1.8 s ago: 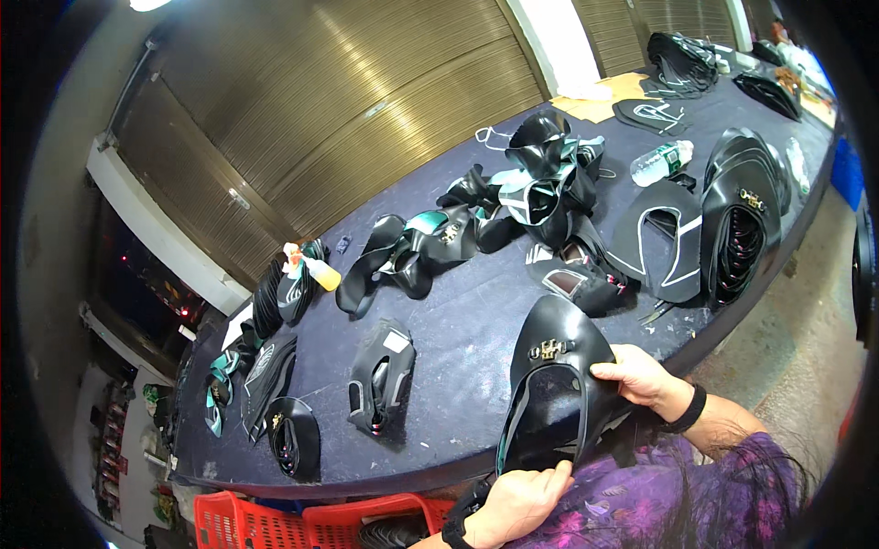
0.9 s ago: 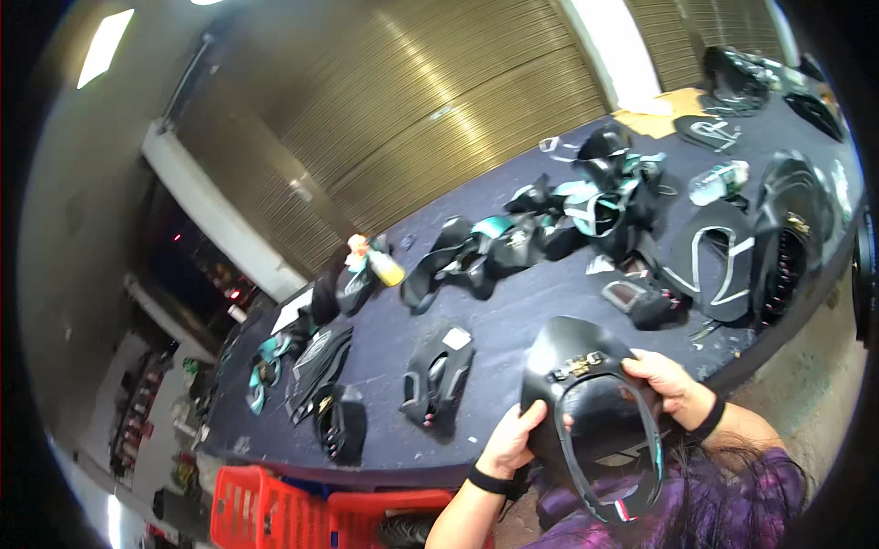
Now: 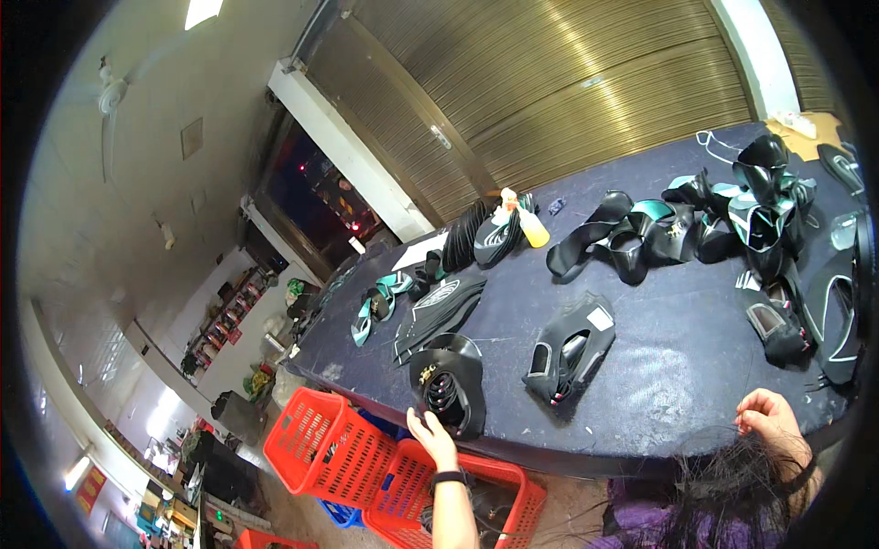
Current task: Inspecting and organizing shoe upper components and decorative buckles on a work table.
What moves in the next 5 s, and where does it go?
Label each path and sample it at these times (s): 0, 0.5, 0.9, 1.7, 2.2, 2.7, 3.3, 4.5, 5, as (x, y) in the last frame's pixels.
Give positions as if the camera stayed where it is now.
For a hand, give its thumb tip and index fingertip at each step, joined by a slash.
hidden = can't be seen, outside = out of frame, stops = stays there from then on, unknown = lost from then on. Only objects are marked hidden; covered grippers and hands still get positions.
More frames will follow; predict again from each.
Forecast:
U-shaped black fabric panel with white tape: (836, 313) (836, 313) (836, 313) (836, 313) (836, 313) (836, 313) (829, 298) (726, 428) (703, 466)
left hand: (419, 421)/(400, 418) (454, 424)/(426, 405) (455, 408)/(435, 390) unknown
right hand: (740, 408)/(736, 405) (728, 443)/(725, 441) (719, 470)/(716, 464) unknown

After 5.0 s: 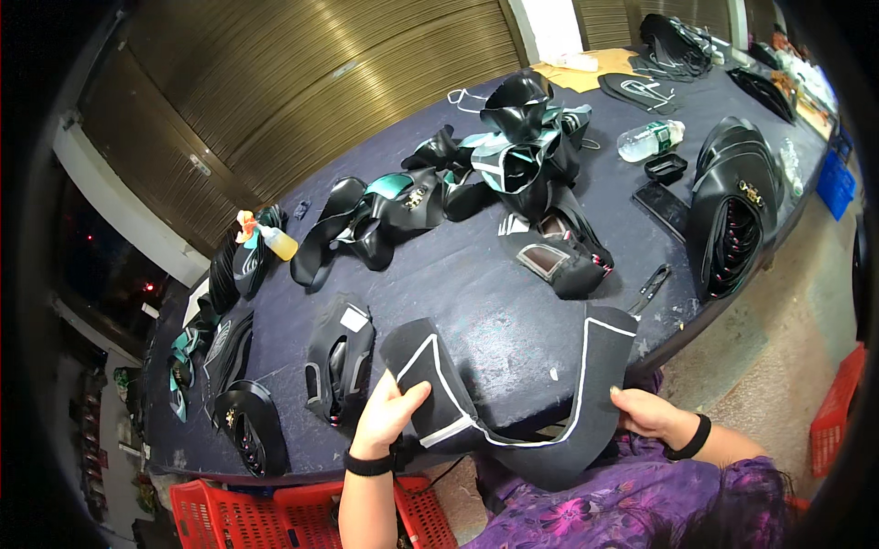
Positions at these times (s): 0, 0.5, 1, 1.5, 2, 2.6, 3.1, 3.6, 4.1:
U-shaped black fabric panel with white tape: (538, 432) (450, 406) (459, 379) (459, 378) (453, 376) (458, 374) (465, 375) (470, 367) (476, 365)
left hand: (428, 385)/(420, 348) (392, 389)/(378, 340) (459, 434)/(459, 397) (461, 434)/(462, 397) (461, 435)/(462, 397) (466, 439)/(477, 412) (485, 454)/(486, 422) (524, 445)/(519, 425) (518, 449)/(522, 428)
right hand: (608, 390)/(589, 399) (539, 346)/(510, 313) (511, 429)/(495, 411) (494, 426)/(495, 417) (498, 432)/(499, 425) (511, 435)/(507, 427) (566, 402)/(549, 381) (559, 420)/(536, 396) (568, 433)/(533, 399)

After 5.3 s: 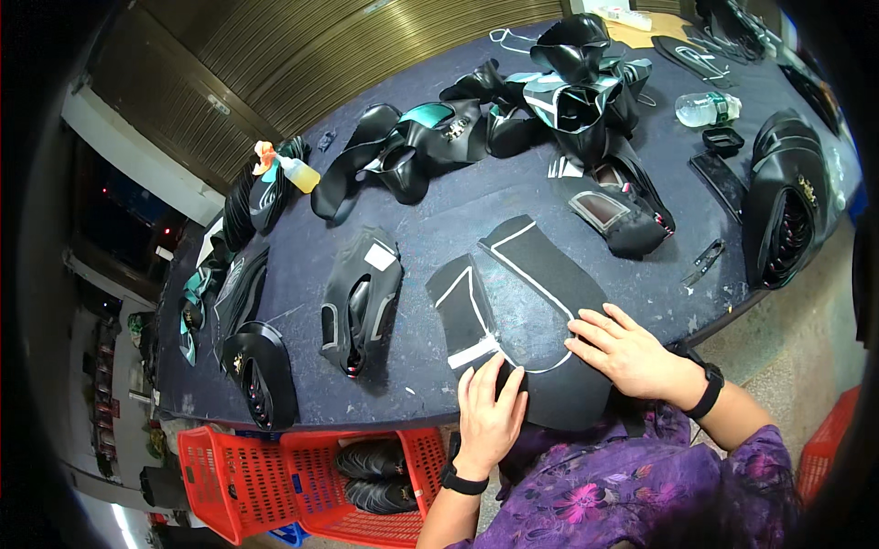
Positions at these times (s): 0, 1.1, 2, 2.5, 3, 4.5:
left hand: (524, 395)/(519, 367) (532, 380)/(532, 370) (507, 382)/(517, 366) (512, 377)/(518, 365) (518, 381)/(523, 370) (536, 384)/(537, 376)
right hand: (600, 364)/(574, 339) (597, 379)/(571, 358) (586, 394)/(562, 366) stops

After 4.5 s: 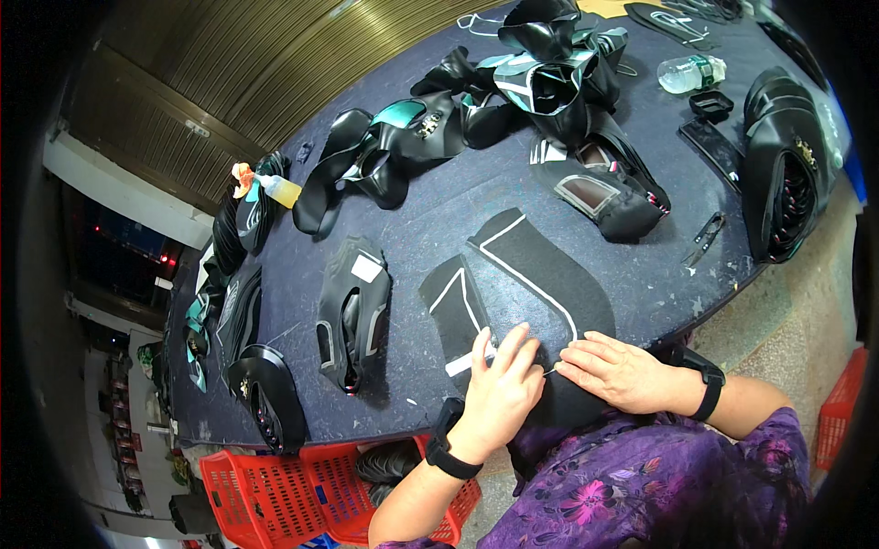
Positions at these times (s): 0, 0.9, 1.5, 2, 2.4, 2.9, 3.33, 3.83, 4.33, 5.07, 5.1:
U-shaped black fabric panel with white tape: (526, 317) (524, 316) (524, 317) (525, 317) (525, 317) (524, 316) (524, 318) (526, 325) (553, 318) (544, 318) (543, 317)
left hand: (538, 383)/(537, 375) (537, 383)/(535, 380) (536, 380)/(532, 378) (515, 384)/(520, 370) (516, 383)/(519, 371) (515, 379)/(517, 370) (514, 388)/(520, 367) (495, 402)/(493, 352) (545, 433)/(554, 389) (449, 335)/(443, 320) (454, 325)/(448, 310)
right hand: (593, 388)/(562, 363) (598, 382)/(565, 363) (590, 386)/(554, 369) (585, 393)/(554, 371) (581, 395)/(548, 375) (578, 394)/(548, 373) (579, 394)/(546, 374) (581, 389)/(550, 371) (641, 349)/(603, 348) (642, 374)/(604, 362) (642, 375)/(603, 362)

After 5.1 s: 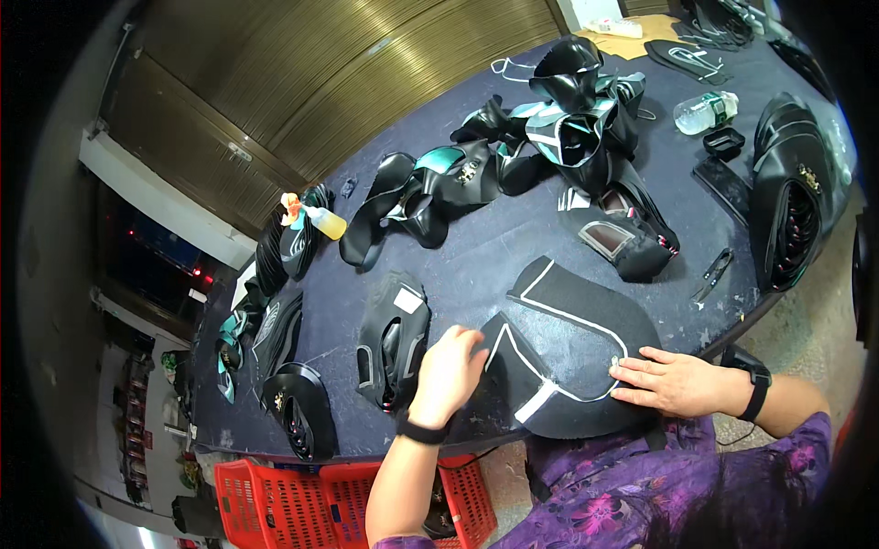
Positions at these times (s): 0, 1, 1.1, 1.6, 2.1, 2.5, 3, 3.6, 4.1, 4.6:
U-shaped black fabric panel with white tape: (566, 347) (570, 349) (571, 349) (570, 347) (571, 347) (573, 346) (592, 343) (597, 341) (587, 337) (585, 337)
left hand: (486, 352)/(482, 339) (503, 326)/(498, 325) (502, 327)/(496, 326) (481, 359)/(483, 364) (486, 347)/(488, 354) (489, 384)/(491, 386) (483, 403)/(483, 401) (611, 429)/(604, 400) (612, 413)/(608, 406) (604, 408)/(596, 409)

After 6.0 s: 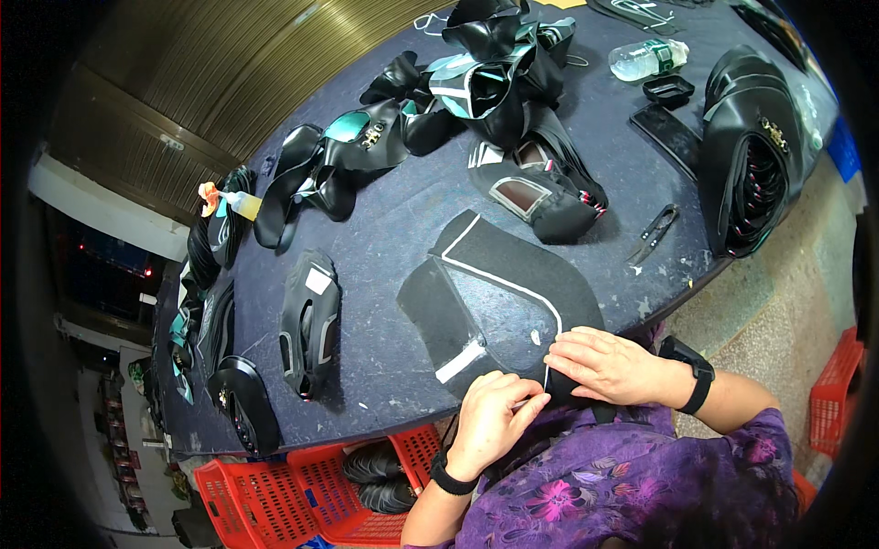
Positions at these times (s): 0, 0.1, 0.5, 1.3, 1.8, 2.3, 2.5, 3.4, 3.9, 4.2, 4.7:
left hand: (544, 399)/(534, 396) (543, 397)/(533, 395) (523, 387)/(511, 392) (523, 382)/(509, 388) (523, 383)/(509, 386) (503, 383)/(488, 384) (502, 383)/(487, 384) (501, 377)/(486, 372) (487, 368)/(473, 362) (487, 361)/(472, 357) (488, 363)/(473, 355)
right hand: (579, 395)/(548, 360) (577, 394)/(549, 362) (577, 396)/(546, 362) (569, 394)/(540, 371) (570, 390)/(539, 371) (566, 391)/(533, 372) (565, 388)/(535, 370) (559, 391)/(522, 373) (548, 392)/(522, 375) (537, 398)/(521, 380) (534, 411)/(506, 372)

